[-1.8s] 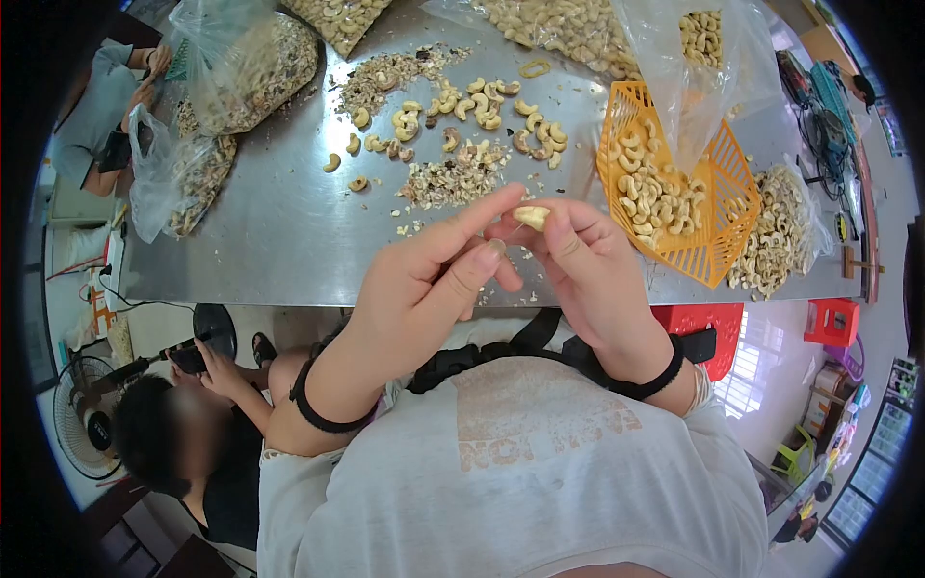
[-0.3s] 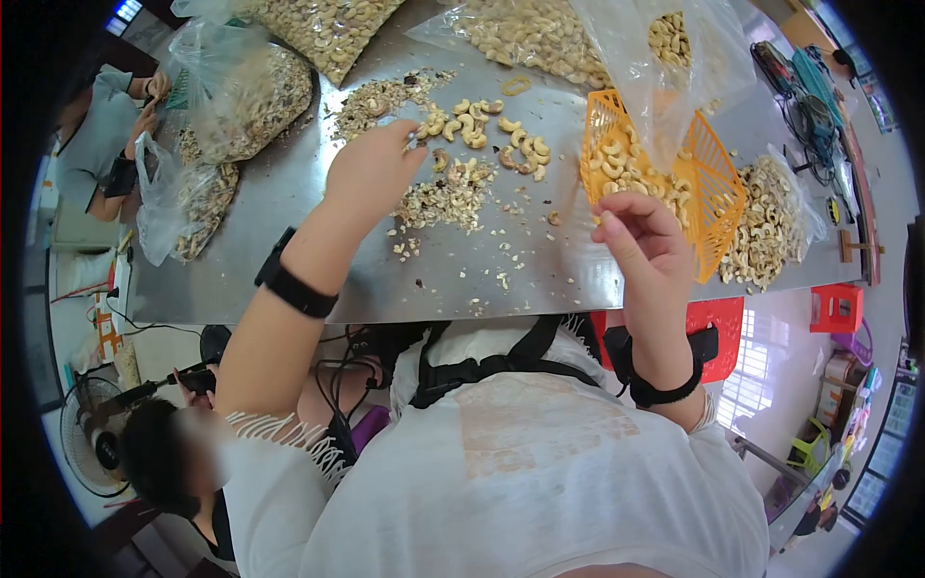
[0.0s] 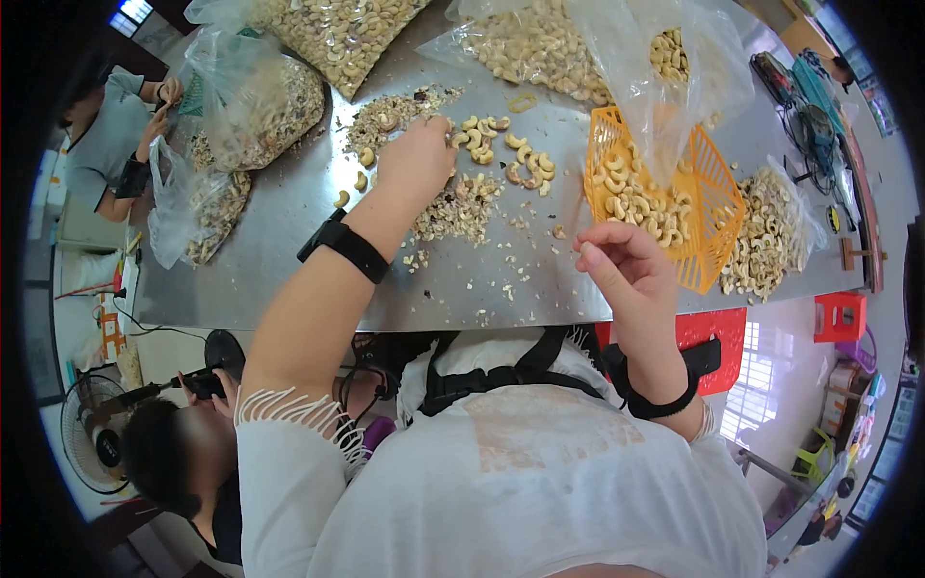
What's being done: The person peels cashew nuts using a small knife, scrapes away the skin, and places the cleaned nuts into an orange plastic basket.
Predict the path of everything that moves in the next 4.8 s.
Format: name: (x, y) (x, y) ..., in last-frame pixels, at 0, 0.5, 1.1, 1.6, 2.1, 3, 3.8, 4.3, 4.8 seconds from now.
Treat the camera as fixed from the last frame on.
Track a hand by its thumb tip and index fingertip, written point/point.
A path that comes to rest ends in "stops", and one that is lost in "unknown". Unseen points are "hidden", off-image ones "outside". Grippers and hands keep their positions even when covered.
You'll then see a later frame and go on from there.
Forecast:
small wooden-handled knife: hidden hidden hidden (421, 145) (476, 208) (508, 285) (509, 288) (502, 278) (495, 268)
cashew nut: hidden hidden hidden (432, 151) (522, 219) (537, 266) (537, 272) (535, 274) (527, 264)
left hand: (450, 153)/(440, 135) (445, 141)/(437, 118) (431, 141)/(425, 138) (430, 157)/(422, 146) (508, 221)/(505, 226) (507, 293)/(526, 226) (495, 304)/(532, 234) (498, 290)/(534, 238) (488, 282)/(514, 220)
right hand: (587, 256)/(586, 240) (564, 257)/(563, 242) (585, 247)/(582, 236) (594, 250)/(593, 240) (535, 270)/(542, 217) (557, 267)/(542, 237) (541, 305)/(533, 249) (537, 301)/(533, 246) (532, 292)/(523, 244)

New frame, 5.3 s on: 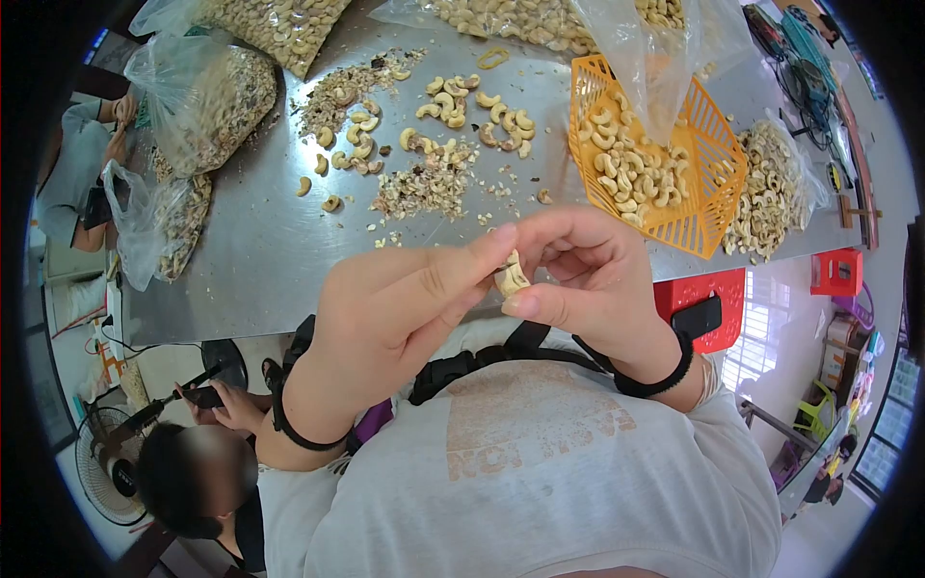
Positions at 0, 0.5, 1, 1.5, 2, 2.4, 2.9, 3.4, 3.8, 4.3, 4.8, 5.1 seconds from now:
small wooden-handled knife: (471, 262) (475, 262) (482, 290) (466, 280) (465, 276) (456, 273) (446, 269) (437, 266) (462, 282) (479, 284) (481, 278) (482, 275)
cashew nut: (512, 276) (507, 281) (511, 292) (508, 276) (503, 262) (501, 266) (498, 262) (490, 268) (512, 272) (511, 265) (514, 257) (507, 265)
left hand: (475, 294)/(508, 235) (456, 279)/(488, 226) (471, 312)/(501, 250) (453, 299)/(486, 237) (458, 293)/(488, 224) (450, 282)/(489, 231) (437, 265)/(464, 218) (470, 273)/(474, 274) (462, 291)/(478, 262) (478, 302)/(503, 230) (479, 295)/(509, 251) (468, 299)/(489, 245)
right hand: (513, 305)/(509, 249) (514, 312)/(501, 257) (511, 324)/(507, 263) (526, 305)/(504, 254) (530, 271)/(493, 240) (522, 277)/(494, 249) (520, 280)/(493, 245) (500, 282)/(501, 252) (523, 264)/(505, 241) (529, 281)/(515, 233) (509, 296)/(518, 235) (516, 290)/(507, 243)

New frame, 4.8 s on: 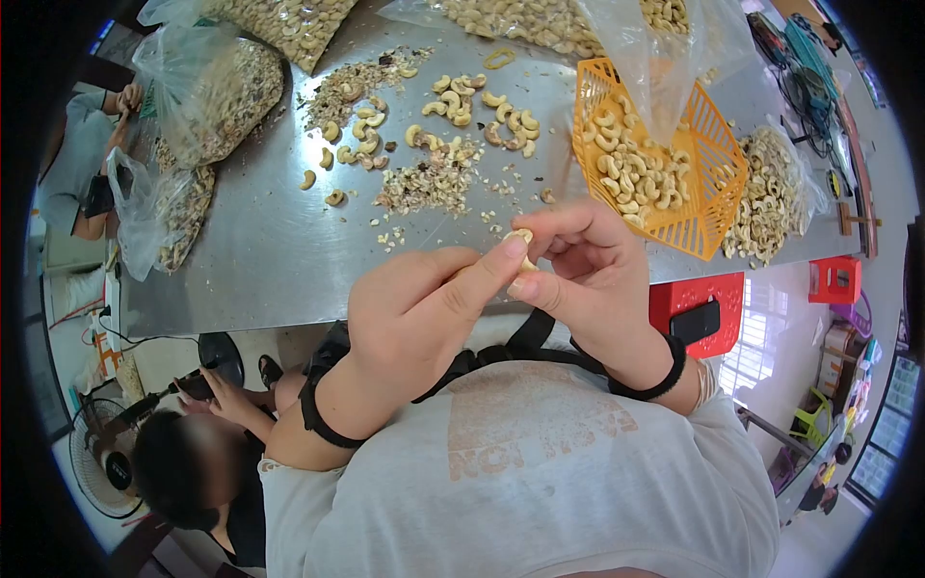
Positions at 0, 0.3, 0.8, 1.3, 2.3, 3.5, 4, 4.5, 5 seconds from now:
cashew nut: (522, 249) (514, 257) (518, 250) (516, 255) (514, 262) (522, 264) (515, 273) (520, 274) (507, 282)
left hand: (485, 287)/(518, 242) (474, 290)/(496, 237) (486, 293)/(505, 222) (480, 290)/(503, 238) (479, 282)/(502, 227) (484, 294)/(507, 231) (476, 288)/(506, 234) (474, 291)/(514, 242) (473, 296)/(500, 235)
right hand: (516, 287)/(525, 227) (523, 281)/(514, 235) (537, 267)/(519, 227) (533, 271)/(516, 235) (518, 291)/(519, 241) (544, 275)/(518, 238) (533, 293)/(518, 251) (538, 283)/(508, 246) (520, 306)/(510, 260)

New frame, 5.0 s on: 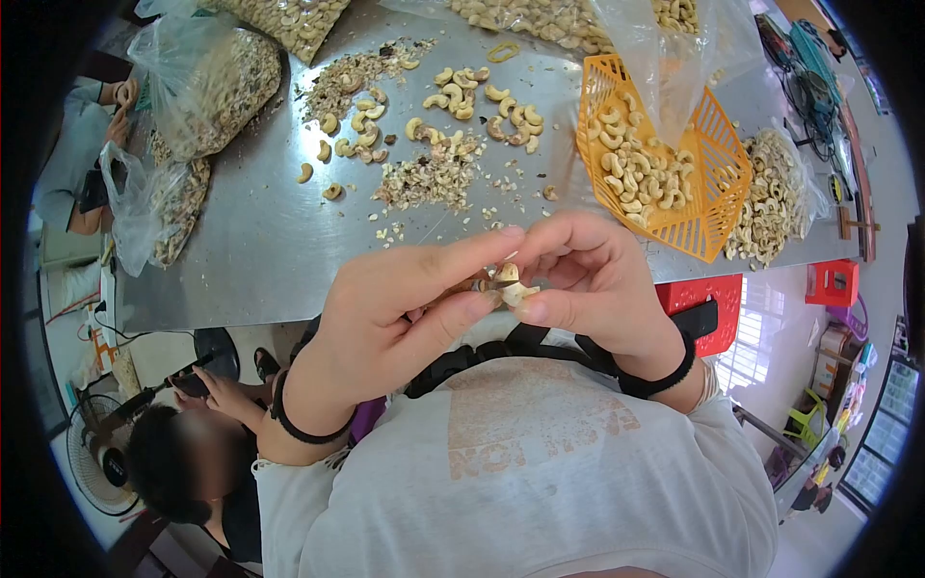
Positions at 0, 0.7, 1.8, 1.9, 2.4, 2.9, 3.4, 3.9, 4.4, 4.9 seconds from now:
small wooden-handled knife: (481, 283) (487, 288) (476, 297) (476, 298) (477, 294) (477, 291) (492, 303) (487, 281) (475, 274) (492, 278)
left hand: (477, 299)/(507, 238) (473, 301)/(508, 258) (467, 317)/(497, 261) (467, 317)/(497, 261) (467, 300)/(496, 262) (473, 306)/(507, 251) (492, 319)/(519, 243) (478, 295)/(509, 242) (466, 288)/(493, 236) (478, 297)/(510, 234)
right hand: (527, 311)/(516, 263) (523, 319)/(522, 272) (514, 327)/(513, 282) (511, 326)/(516, 286) (510, 324)/(510, 283) (516, 319)/(527, 258) (521, 327)/(534, 251) (518, 319)/(531, 249) (509, 311)/(528, 247) (506, 319)/(523, 249)

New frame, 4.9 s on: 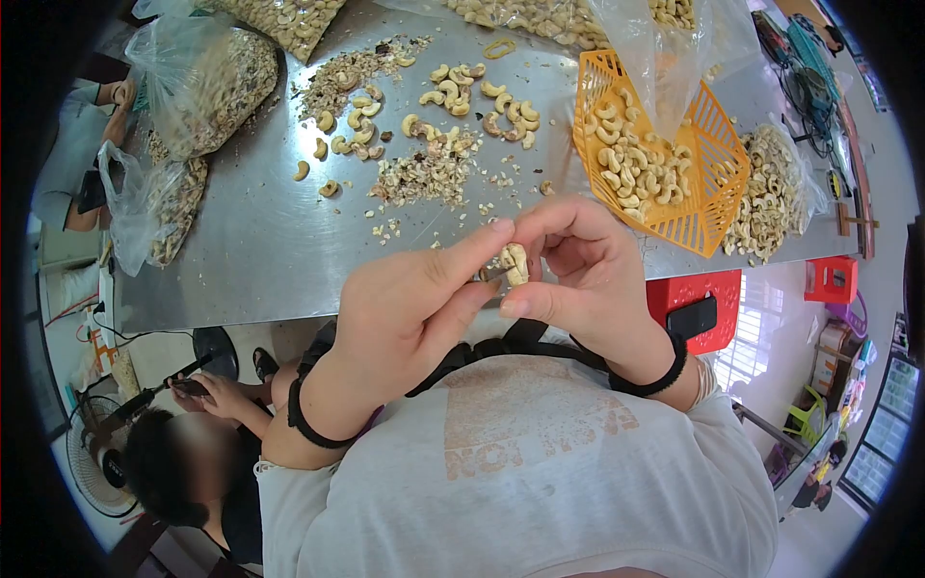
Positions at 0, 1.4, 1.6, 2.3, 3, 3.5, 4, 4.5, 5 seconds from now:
small wooden-handled knife: (487, 272) hidden hidden (477, 266) (468, 260) (482, 269) (485, 272) (483, 278) (481, 283)
cashew nut: (515, 264) (516, 268) (514, 265) (504, 254) (509, 243) (512, 256) (515, 268) (517, 270) (515, 278)
left hand: (474, 291)/(505, 226) (480, 288)/(512, 238) (476, 283)/(506, 240) (476, 281)/(494, 220) (470, 274)/(478, 206) (484, 288)/(503, 227) (483, 292)/(508, 236) (485, 289)/(517, 246) (481, 300)/(511, 244)
right hand: (502, 312)/(519, 241) (491, 306)/(520, 255) (489, 302)/(516, 252) (503, 285)/(508, 234) (529, 233)/(491, 225) (531, 232)/(498, 239) (533, 242)/(506, 252) (524, 249)/(506, 250) (532, 255)/(508, 252)

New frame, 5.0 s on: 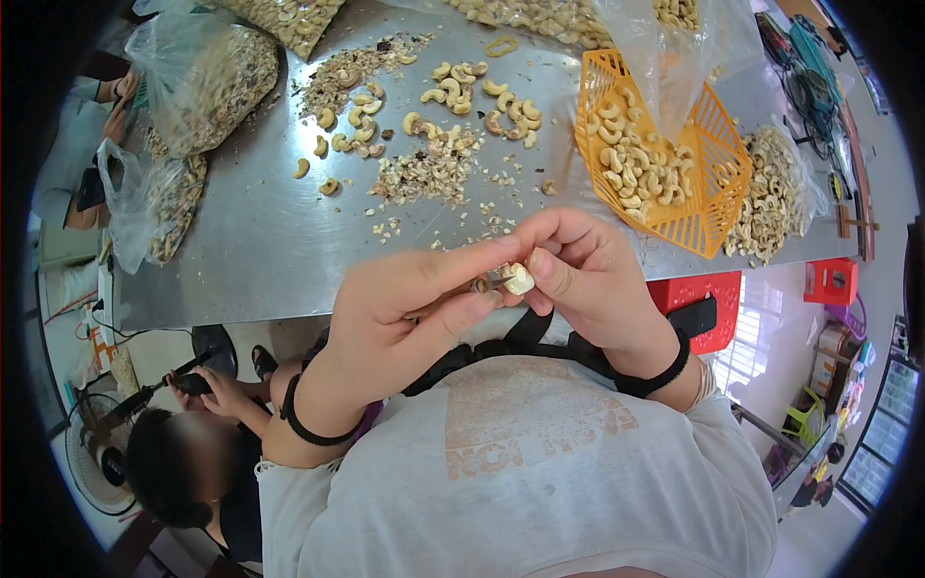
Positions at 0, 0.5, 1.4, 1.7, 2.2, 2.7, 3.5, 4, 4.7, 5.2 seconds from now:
small wooden-handled knife: (483, 285) (480, 275) (476, 259) (429, 238) (382, 126) (405, 115) (463, 205) (498, 225) (504, 236) hidden
cashew nut: (517, 279) (522, 280) (541, 245) hidden hidden hidden hidden hidden hidden hidden
cashew nut: (409, 121) (409, 121) (409, 121) (409, 121) (409, 121) (444, 150) (517, 217) (536, 221) (536, 231) (533, 243)
left hand: (482, 301)/(513, 245) (484, 302)/(521, 258) (472, 281)/(493, 239) (435, 252)/(447, 214) (396, 135)/(389, 111) (411, 126)/(403, 110) (512, 213)/(485, 188) (492, 239)/(500, 198) (489, 260)/(517, 203) (491, 263)/(529, 211)
right hand: (534, 256)/(510, 253) (543, 258)/(518, 255) (564, 225)/(550, 219) (700, 154)/(698, 145) (689, 184)/(680, 180) (660, 200)/(653, 196) (517, 252)/(525, 192) (518, 260)/(541, 204) (518, 271)/(539, 205) (509, 278)/(538, 222)

